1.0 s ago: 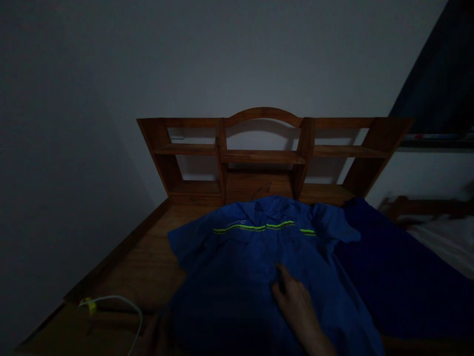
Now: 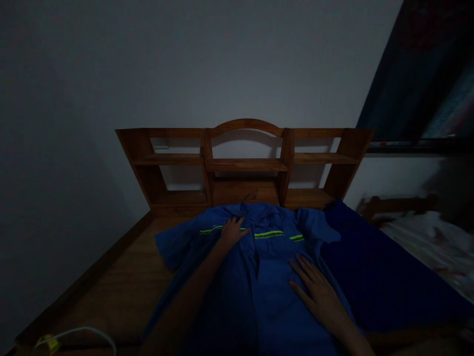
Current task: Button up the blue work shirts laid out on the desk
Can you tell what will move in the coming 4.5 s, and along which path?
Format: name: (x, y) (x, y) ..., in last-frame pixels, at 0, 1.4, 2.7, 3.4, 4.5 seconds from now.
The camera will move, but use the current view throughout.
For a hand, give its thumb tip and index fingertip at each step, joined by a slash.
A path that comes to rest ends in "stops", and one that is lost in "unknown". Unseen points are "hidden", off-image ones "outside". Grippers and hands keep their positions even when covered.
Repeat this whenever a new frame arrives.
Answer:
blue short-sleeved work shirt with neon stripe: (256, 282) (255, 268) (256, 280) (257, 284) (257, 284)
left hand: (249, 230)/(244, 217) (253, 227)/(252, 231) (253, 233)/(253, 233) (254, 232)/(252, 230) (255, 233)/(249, 227)
right hand: (296, 288)/(292, 264) (263, 225)/(259, 224) (258, 234)/(256, 234) (258, 235)/(257, 232) (259, 233)/(256, 229)

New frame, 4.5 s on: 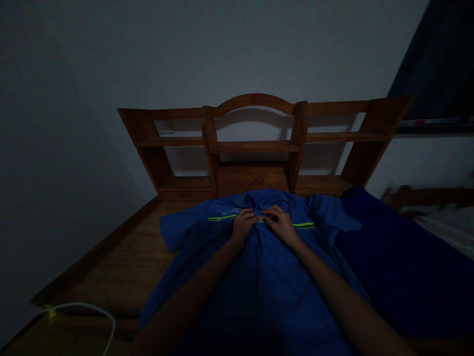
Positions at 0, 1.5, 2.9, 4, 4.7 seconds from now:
blue short-sleeved work shirt with neon stripe: (261, 270) (258, 261) (256, 257) (259, 262) (258, 262)
left hand: (260, 217)/(254, 212) (260, 233)/(259, 232) (260, 241)/(258, 238) unknown
right hand: (265, 217)/(261, 212) (265, 214)/(262, 209) (268, 240)/(262, 237) (267, 246)/(263, 243) (264, 246)/(262, 243)

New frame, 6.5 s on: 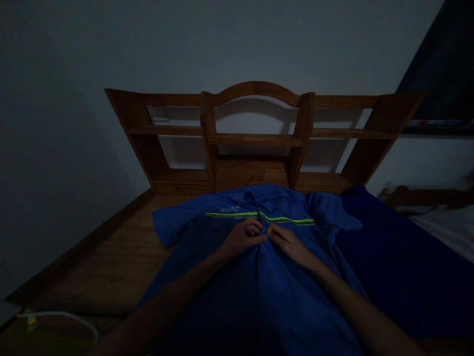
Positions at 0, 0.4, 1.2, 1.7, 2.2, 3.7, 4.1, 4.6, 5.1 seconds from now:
blue short-sleeved work shirt with neon stripe: (259, 260) (259, 261) (262, 268) (265, 282) (268, 284) (263, 284) stops
left hand: (266, 239)/(263, 231) (268, 243)/(264, 231) (268, 243)/(263, 237) (262, 295)/(266, 292) (268, 301)/(266, 297) (264, 289)/(269, 288) (264, 291)/(268, 289) (263, 282)/(263, 285) (263, 284)/(261, 277)
right hand: (269, 233)/(270, 240) (269, 233)/(270, 240) (280, 292)/(267, 277) (289, 316)/(272, 303) (288, 310)/(275, 290) (278, 301)/(268, 288) (273, 288)/(270, 286) (273, 290)/(271, 286) (270, 293)/(271, 288)

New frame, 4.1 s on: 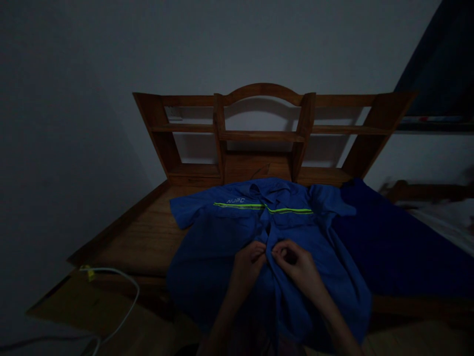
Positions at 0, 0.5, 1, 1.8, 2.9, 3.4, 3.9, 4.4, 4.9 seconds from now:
blue short-sleeved work shirt with neon stripe: (268, 249) (269, 249) (269, 249) (271, 248) (269, 252) (266, 252) (271, 231) stops
left hand: (269, 254)/(272, 254) (268, 249)/(268, 252) (268, 251)/(266, 246) (276, 260)/(269, 250) (240, 242)/(239, 238) (198, 222)/(192, 226) (218, 186)/(209, 178) (270, 243)/(272, 238) (267, 234)/(263, 234)
right hand: (276, 253)/(274, 252) (276, 255)/(274, 253) (274, 256)/(275, 254) (280, 251)/(279, 257) (329, 229)/(330, 224) unknown

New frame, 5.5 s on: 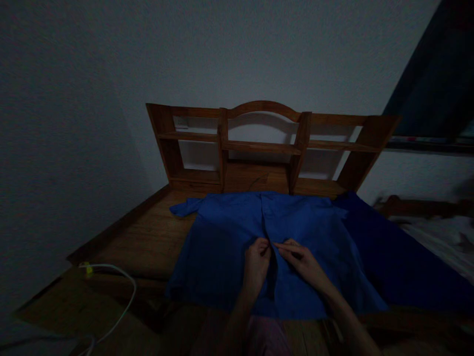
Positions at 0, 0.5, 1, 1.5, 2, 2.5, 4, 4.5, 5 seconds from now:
left hand: (270, 247)/(274, 244) (267, 246)/(271, 244) (270, 244)/(269, 245) (268, 248)/(265, 242) (267, 245)/(264, 241) (267, 243)/(263, 240) (268, 244)/(261, 237) (268, 247)/(264, 239) (270, 247)/(267, 241)
right hand: (282, 251)/(275, 244) (275, 243)/(271, 243) (275, 247)/(274, 245) (275, 247)/(273, 247) (274, 245)/(274, 243) (275, 246)/(274, 243) (277, 247)/(271, 241) (275, 250)/(267, 245) (278, 247)/(271, 238)

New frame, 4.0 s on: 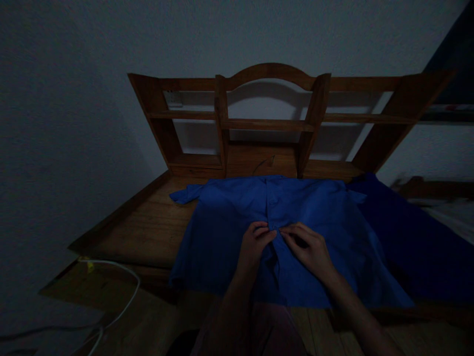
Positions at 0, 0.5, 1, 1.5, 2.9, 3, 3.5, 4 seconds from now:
left hand: (276, 233)/(267, 225) (276, 236)/(271, 228) (278, 236)/(274, 230) (280, 239)/(277, 228) (281, 284)/(292, 274) (282, 287)/(291, 272) (281, 285)/(283, 286) (279, 281)/(278, 287)
right hand: (286, 237)/(279, 230) (284, 240)/(275, 234) (286, 237)/(279, 226) (286, 235)/(280, 225) (293, 242)/(289, 230) (296, 262)/(291, 251) (297, 291)/(292, 289) (295, 285)/(291, 281)

